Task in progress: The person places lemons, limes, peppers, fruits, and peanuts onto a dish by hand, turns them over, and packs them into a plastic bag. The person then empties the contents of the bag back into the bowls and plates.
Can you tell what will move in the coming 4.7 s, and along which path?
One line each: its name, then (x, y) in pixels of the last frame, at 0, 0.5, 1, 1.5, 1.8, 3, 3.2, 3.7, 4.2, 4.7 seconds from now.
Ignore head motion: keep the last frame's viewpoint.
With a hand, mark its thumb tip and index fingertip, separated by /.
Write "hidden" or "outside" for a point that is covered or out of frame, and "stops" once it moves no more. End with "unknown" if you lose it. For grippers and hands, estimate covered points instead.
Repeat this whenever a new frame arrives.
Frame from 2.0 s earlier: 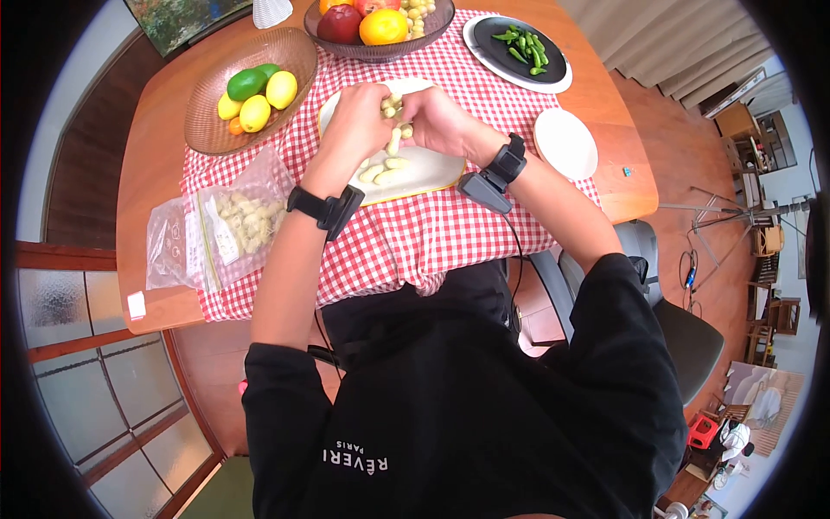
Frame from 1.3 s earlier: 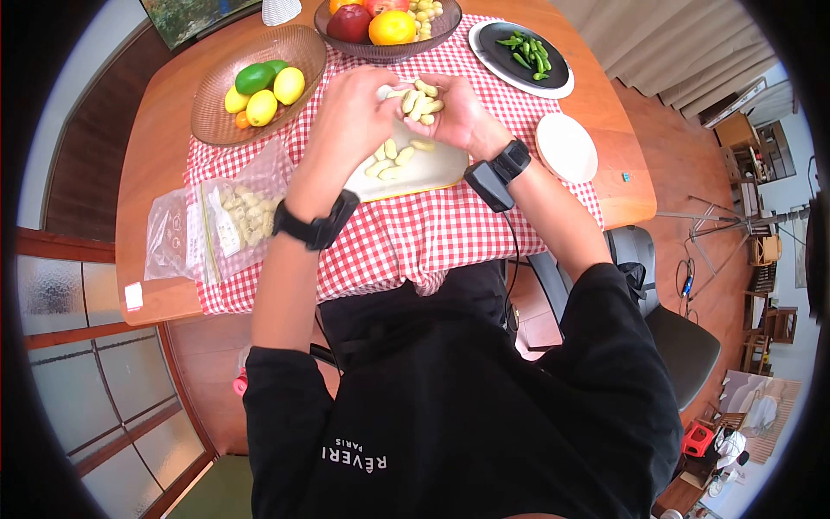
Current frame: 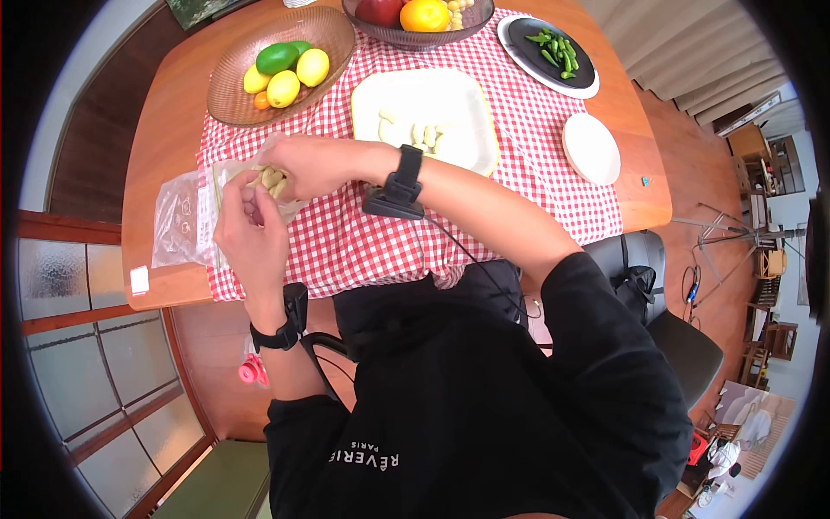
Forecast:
handful of peanuts: (271, 180) (305, 174) (305, 174) hidden hidden hidden hidden hidden hidden hidden
handful of peanuts: (423, 136) (423, 136) (422, 140) (425, 127) (443, 106) (468, 86) (461, 90) (442, 100) (474, 80) (490, 93)
left hand: (260, 190)/(256, 174) (322, 173)/(310, 149) (401, 166)/(402, 124) (417, 138)/(410, 120) (441, 110)/(434, 97) (393, 118)/(404, 110) (389, 119)/(400, 110) (409, 89)/(408, 75) (434, 111)/(438, 100) (439, 109)/(444, 101)
right hand: (280, 190)/(269, 179) (440, 159)/(416, 108) (429, 151)/(412, 125) (428, 123)/(417, 120) (447, 91)/(418, 93) (447, 95)/(451, 92) (434, 119)/(440, 108) (424, 76)/(413, 93) (463, 54)/(446, 67) (473, 68)/(461, 79)

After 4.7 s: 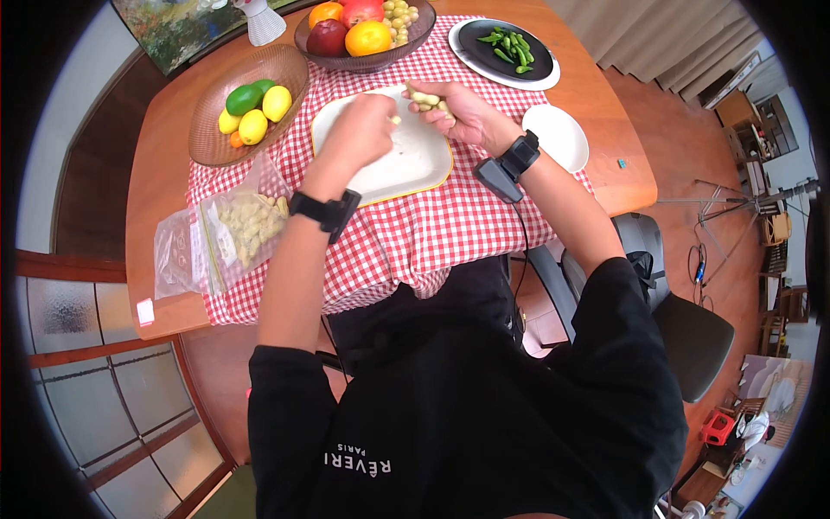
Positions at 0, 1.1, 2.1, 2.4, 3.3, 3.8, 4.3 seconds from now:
clear zip bag of peanuts: (243, 223) (221, 236) (239, 218) (240, 216) (507, 87) (593, 134) (583, 115)
handful of peanuts: (429, 103) (268, 204) (258, 208) hidden hidden hidden hidden
left hand: (387, 126)/(392, 117) (247, 205)/(243, 206) (273, 225)/(233, 191) (254, 204)/(245, 186) (479, 77)/(473, 57) (302, 157)/(296, 137) (290, 223)/(286, 207)
right hand: (415, 80)/(405, 94) (238, 197)/(236, 208) (308, 137)/(278, 132) (400, 110)/(379, 85) (562, 109)/(519, 88) (621, 123)/(615, 117) (602, 90)/(602, 83)

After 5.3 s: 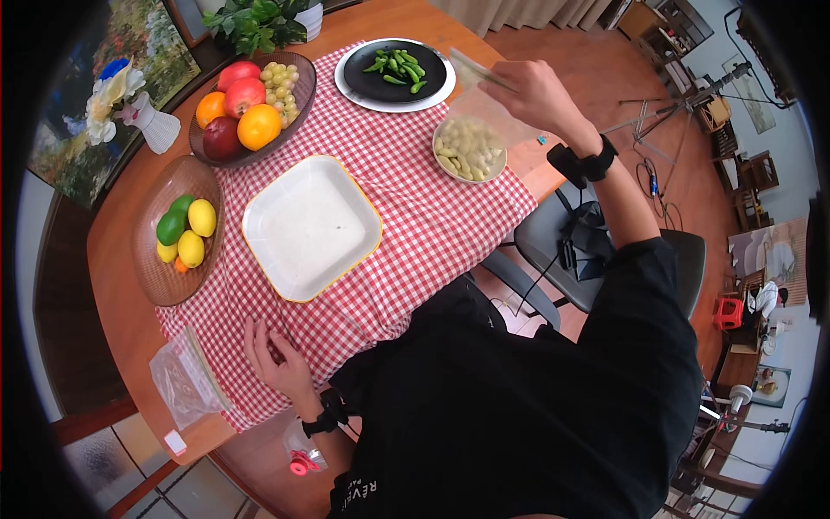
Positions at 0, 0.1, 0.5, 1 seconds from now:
right hand: (484, 85)/(494, 80) (487, 86)/(499, 86) (505, 77)/(509, 76) (507, 67)/(513, 61)

